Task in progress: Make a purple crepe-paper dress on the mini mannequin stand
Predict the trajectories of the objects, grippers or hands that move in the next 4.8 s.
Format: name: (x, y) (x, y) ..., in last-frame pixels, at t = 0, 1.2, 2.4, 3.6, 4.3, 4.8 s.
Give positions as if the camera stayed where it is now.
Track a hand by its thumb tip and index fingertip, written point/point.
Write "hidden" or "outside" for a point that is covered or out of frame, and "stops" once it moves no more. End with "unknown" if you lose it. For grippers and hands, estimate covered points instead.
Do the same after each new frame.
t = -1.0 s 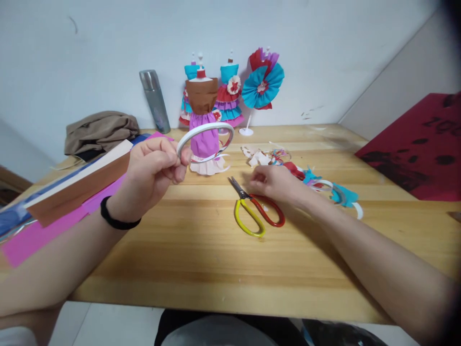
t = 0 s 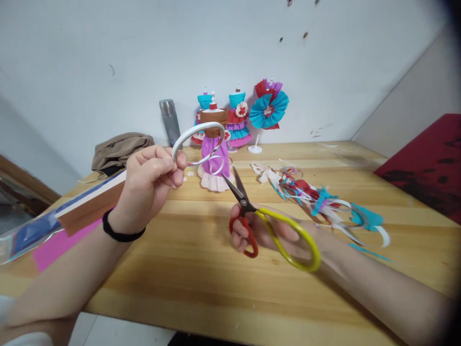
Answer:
thin white tape roll: (199, 143) (232, 179) (233, 186) (238, 204) stops
scissors with red and yellow handles: (256, 217) (258, 227) (234, 252) (234, 252) (234, 252) (226, 249)
left hand: (181, 164)/(170, 176) (213, 192)/(199, 200) (217, 196)/(210, 204) (226, 212)/(224, 216) (228, 210)/(226, 212) (226, 205)/(225, 209)
right hand: (280, 228)/(235, 219) (258, 200)/(239, 233) unknown

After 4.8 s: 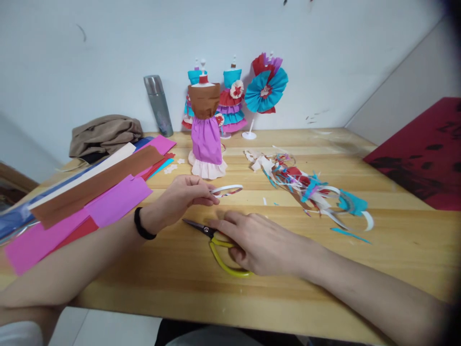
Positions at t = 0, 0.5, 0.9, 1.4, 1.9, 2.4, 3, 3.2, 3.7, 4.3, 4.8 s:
thin white tape roll: (227, 190) (222, 182) (223, 182) (228, 185) (226, 178) (225, 172) (227, 179) (228, 182) (222, 192) (211, 207) (212, 205)
scissors with red and yellow handles: (215, 238) (241, 236) (246, 210) (241, 211) (238, 207) (236, 209) (236, 209) (237, 210) (243, 228) (249, 222) (249, 222)
left hand: (215, 194)/(214, 197) (211, 184)/(209, 187) (213, 181)/(216, 186) (214, 181)/(219, 186) (218, 191)/(208, 198) (218, 190)/(211, 198) (222, 191)/(213, 201) (220, 191)/(214, 201) (208, 201)/(198, 203) (184, 200)/(179, 203) (172, 167)/(163, 175)
right hand: (237, 247)/(210, 231) (260, 271)/(231, 240) (256, 204)/(231, 220) (241, 194)/(226, 214) (241, 192)/(224, 211) (232, 199)/(223, 212) (233, 197)/(221, 213) (235, 198)/(225, 214) (256, 237)/(243, 227) (247, 191)/(250, 201) (194, 76)/(197, 74)

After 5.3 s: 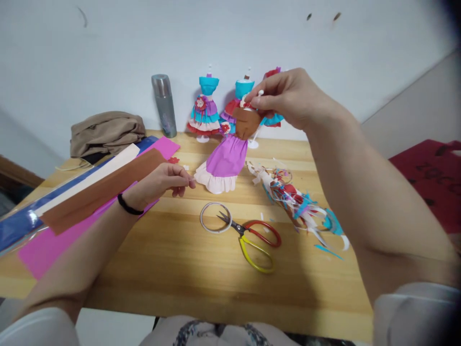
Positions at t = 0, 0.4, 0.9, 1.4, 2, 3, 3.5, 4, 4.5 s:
mini mannequin in brown and purple paper dress: (237, 143) (246, 148) (223, 143) (223, 139) (234, 137) (236, 131) (228, 134) stops
left hand: (192, 184)/(190, 188) (195, 188)/(193, 191) (194, 186)/(193, 188) (193, 187)/(192, 189) (201, 181)/(199, 183) (205, 168)/(203, 168) (200, 164)/(198, 163) (196, 165)/(191, 166) (201, 167)/(197, 167)
right hand: (253, 96)/(244, 104) (255, 111)/(248, 101) (234, 102)/(245, 108) (226, 100)/(236, 103) (247, 98)/(243, 100) (251, 91)/(251, 94) (238, 95)/(241, 96) (235, 94)/(239, 93) (232, 93)/(240, 93)

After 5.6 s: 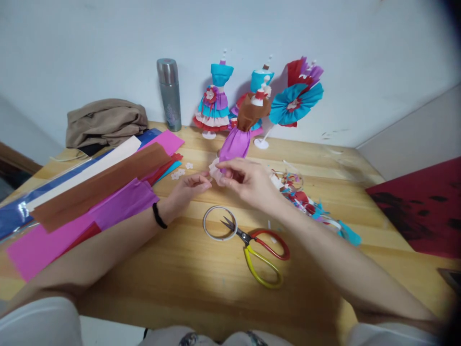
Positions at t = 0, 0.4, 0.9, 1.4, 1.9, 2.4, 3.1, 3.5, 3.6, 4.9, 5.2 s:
left hand: (214, 185)/(210, 189) (216, 192)/(213, 192) (221, 196)/(219, 197) (213, 177)/(212, 176) (215, 171)/(213, 172) (215, 170)/(214, 170) (214, 170)/(218, 167) (215, 170)/(216, 169) (215, 170)/(216, 169) (219, 177)/(218, 168) (220, 175)/(219, 167)
right hand: (221, 178)/(214, 171) (219, 189)/(216, 187) (226, 192)/(229, 197) (236, 186)/(237, 190) (233, 189)/(234, 192) (233, 184)/(231, 182) (224, 185)/(221, 178) (229, 186)/(221, 177) (229, 185)/(221, 177) (226, 182)/(218, 176) (224, 181)/(218, 176)

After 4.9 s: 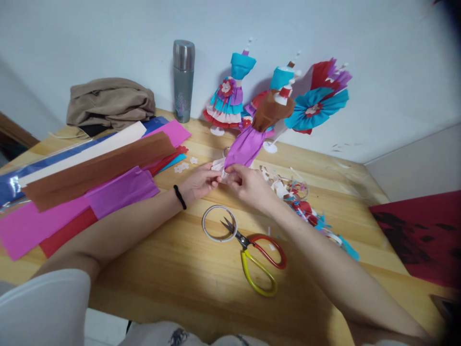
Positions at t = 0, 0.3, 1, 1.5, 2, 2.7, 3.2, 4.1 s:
right hand: (231, 181)/(223, 174) (228, 180)/(223, 174) (227, 185)/(224, 178) (231, 188)/(229, 170) (233, 189)/(224, 175) (228, 188)/(222, 170) (243, 197)/(232, 190) (236, 194)/(231, 197)

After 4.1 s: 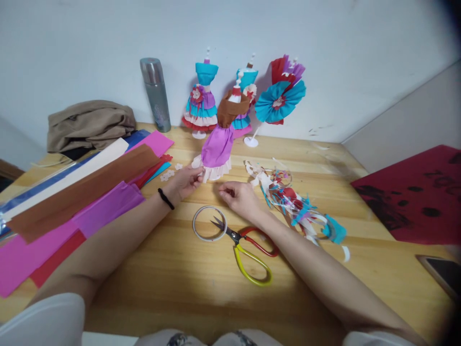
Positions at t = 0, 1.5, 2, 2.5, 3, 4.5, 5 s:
mini mannequin in brown and purple paper dress: (223, 134) (221, 137) (223, 135) (214, 129) (183, 135) hidden (218, 150)
left hand: (207, 170)/(202, 169) (197, 160)/(193, 172) (238, 122)/(228, 115) (226, 111)/(220, 108) (183, 115)/(183, 116) unknown
right hand: (222, 193)/(218, 197) (220, 183)/(216, 188) (223, 181)/(218, 186) (228, 182)/(226, 188) (241, 186)/(245, 195) (294, 150)/(283, 155) (250, 171)/(249, 188)

